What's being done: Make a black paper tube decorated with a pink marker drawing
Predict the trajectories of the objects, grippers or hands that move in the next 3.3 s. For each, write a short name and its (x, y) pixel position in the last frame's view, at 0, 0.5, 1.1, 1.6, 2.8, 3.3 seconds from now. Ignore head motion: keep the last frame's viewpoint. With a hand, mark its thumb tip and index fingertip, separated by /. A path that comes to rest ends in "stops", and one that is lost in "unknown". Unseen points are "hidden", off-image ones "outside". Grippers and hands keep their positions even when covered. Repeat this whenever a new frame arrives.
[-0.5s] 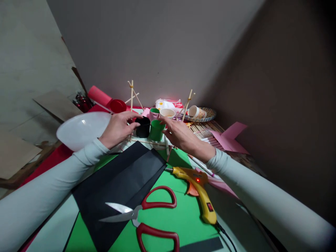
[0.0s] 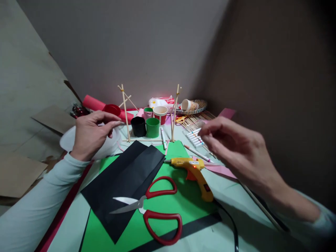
left hand: (122, 121)/(120, 119) (127, 142)/(126, 141) (120, 157)/(120, 156) (113, 156)/(115, 164) (120, 161)/(114, 179) (120, 162)/(116, 175)
right hand: (203, 135)/(203, 139) (225, 145)/(224, 152) (226, 152)/(230, 161) (222, 155)/(223, 166) (228, 153)/(233, 174) (223, 152)/(214, 152)

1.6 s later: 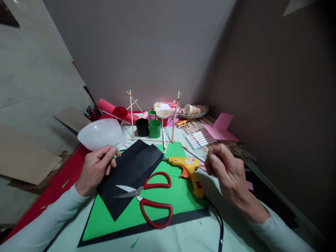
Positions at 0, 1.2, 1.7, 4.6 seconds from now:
left hand: (119, 149)/(120, 157) (124, 154)/(118, 169) (124, 154)/(120, 166) (134, 155)/(132, 150)
right hand: (210, 154)/(211, 164) (214, 151)/(218, 170) (211, 151)/(203, 150) (258, 141)/(252, 142)

